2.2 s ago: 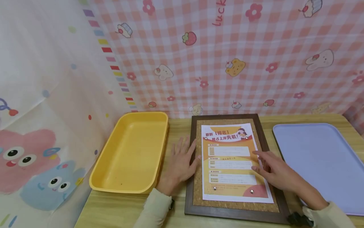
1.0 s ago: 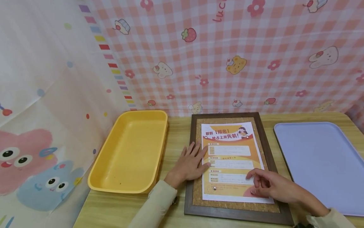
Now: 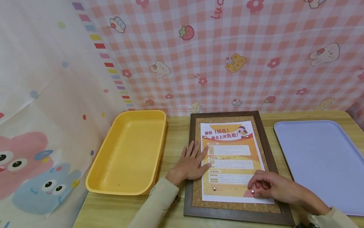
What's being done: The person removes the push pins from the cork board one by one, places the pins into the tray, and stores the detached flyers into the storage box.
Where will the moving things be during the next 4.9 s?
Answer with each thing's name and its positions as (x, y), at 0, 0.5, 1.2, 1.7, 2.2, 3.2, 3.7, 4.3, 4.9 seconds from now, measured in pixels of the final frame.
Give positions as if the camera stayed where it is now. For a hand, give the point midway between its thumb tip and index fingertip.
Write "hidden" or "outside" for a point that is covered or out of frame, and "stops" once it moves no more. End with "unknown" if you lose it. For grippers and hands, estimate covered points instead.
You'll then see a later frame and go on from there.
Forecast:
right hand: (247, 187) (247, 188) (248, 188) (248, 189) (250, 189) (249, 184) (259, 177) (279, 166) (287, 162)

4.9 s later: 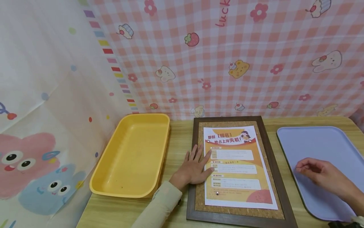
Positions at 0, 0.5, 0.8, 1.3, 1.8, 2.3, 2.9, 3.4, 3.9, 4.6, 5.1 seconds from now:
right hand: (290, 167) (292, 164) (291, 164) (290, 165) (290, 165) (289, 165) (274, 160) (252, 165) (234, 172) (218, 179) (212, 187)

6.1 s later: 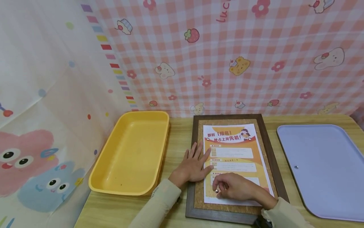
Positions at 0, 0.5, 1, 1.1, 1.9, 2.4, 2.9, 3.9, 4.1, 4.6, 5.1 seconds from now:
right hand: (213, 190) (213, 187) (213, 188) (213, 188) (213, 188) (214, 187) (215, 188) (219, 185) (222, 181) (238, 172) (255, 163)

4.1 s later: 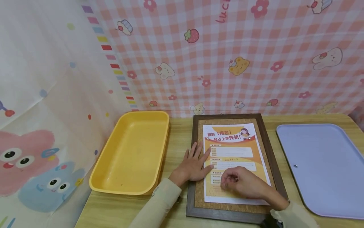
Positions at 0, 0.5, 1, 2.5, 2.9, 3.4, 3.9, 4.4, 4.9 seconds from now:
right hand: (222, 181) (238, 171) (255, 162) (279, 150) (284, 152) (287, 155) stops

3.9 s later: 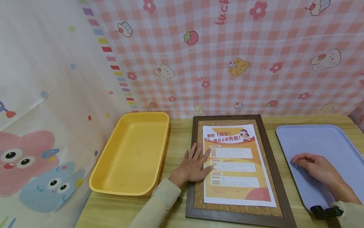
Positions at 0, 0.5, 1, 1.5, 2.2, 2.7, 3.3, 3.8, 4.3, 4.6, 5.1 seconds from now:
right hand: (286, 157) (286, 159) (286, 158) (279, 148) (263, 142) (256, 138) (250, 136) (246, 136) stops

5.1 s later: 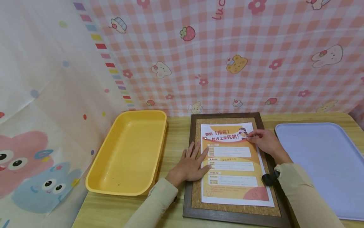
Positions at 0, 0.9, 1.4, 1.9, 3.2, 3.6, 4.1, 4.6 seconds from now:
right hand: (243, 136) (243, 137) (243, 137) (243, 136) (243, 138) (245, 136) (247, 137) (250, 137)

